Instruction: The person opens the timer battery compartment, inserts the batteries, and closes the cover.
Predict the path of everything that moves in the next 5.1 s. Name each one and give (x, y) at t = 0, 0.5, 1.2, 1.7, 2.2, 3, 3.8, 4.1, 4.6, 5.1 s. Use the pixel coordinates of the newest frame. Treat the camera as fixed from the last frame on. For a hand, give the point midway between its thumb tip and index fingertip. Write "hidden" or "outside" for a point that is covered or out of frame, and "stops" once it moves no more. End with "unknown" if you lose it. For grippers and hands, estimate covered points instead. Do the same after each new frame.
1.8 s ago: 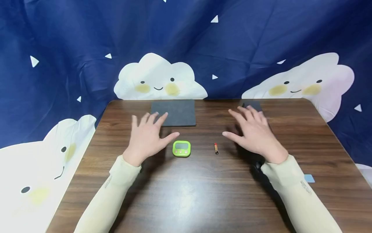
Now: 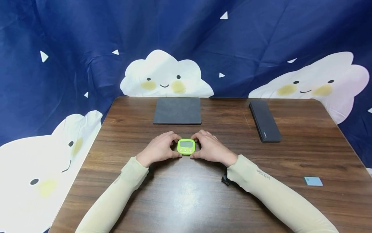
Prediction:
green digital timer: (186, 147) (193, 129) (206, 118) (206, 119) (204, 117) (204, 117) (204, 118) (207, 117) stops
left hand: (186, 148) (194, 131) (204, 120) (204, 120) (202, 119) (201, 117) (201, 118) (203, 121) stops
right hand: (195, 149) (202, 130) (216, 120) (216, 120) (215, 119) (216, 119) (218, 119) (220, 117) (222, 115) (219, 117)

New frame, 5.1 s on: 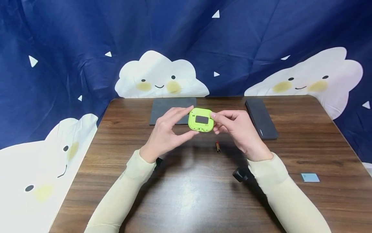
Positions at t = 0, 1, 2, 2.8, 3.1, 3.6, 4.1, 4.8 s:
green battery cover: (203, 112) (199, 107) (204, 109) (203, 114) (202, 117) (206, 122) (206, 123) (209, 124)
right hand: (214, 117) (211, 117) (207, 118) (205, 121) (207, 122) (207, 125) (212, 117) (211, 120)

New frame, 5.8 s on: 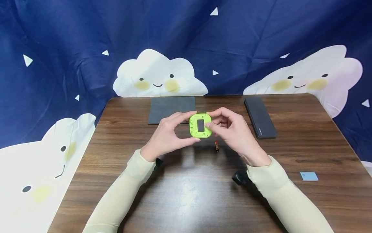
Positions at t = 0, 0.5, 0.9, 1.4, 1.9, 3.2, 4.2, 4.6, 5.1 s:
green digital timer: (200, 126) (200, 126) (200, 125) (195, 120) stops
orange and black battery: (216, 146) (216, 146) (216, 146) (216, 146) (216, 146) (216, 146) (216, 146) (214, 132) (203, 121)
green battery cover: (208, 125) (208, 125) (210, 125) (222, 132) (221, 164) (218, 167) stops
left hand: (202, 127) (202, 128) (202, 127) (197, 123) stops
right hand: (211, 121) (211, 122) (212, 122) (225, 129) (224, 161) (221, 146) (220, 147) (219, 133) (209, 123)

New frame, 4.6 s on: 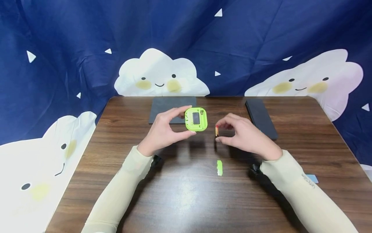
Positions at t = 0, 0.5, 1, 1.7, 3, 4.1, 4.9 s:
orange and black battery: (217, 132) (207, 121) (204, 122) (205, 121) (205, 120) (203, 118) (202, 117)
right hand: (221, 133) (212, 123) (208, 124) (210, 119) (210, 120) (223, 161) (223, 168)

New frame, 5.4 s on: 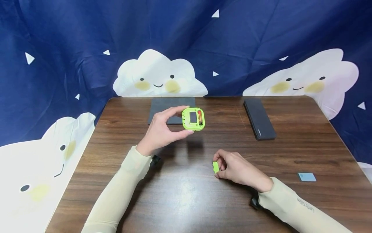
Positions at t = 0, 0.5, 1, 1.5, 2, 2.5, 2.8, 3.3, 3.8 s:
green digital timer: (194, 118) (194, 119) (197, 123) (196, 122) (196, 122) stops
green battery cover: (216, 167) (216, 144) (206, 121) (204, 120) (204, 120) (205, 122) stops
right hand: (220, 170) (220, 142) (211, 117) (208, 116) (209, 117) stops

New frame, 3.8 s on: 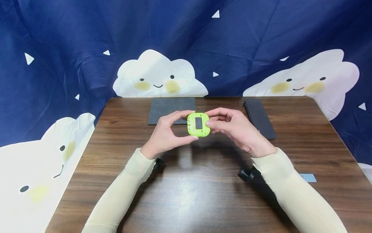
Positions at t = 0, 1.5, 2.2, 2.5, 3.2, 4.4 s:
right hand: (210, 120) (206, 129) (213, 122) (214, 119) (213, 120) (210, 123)

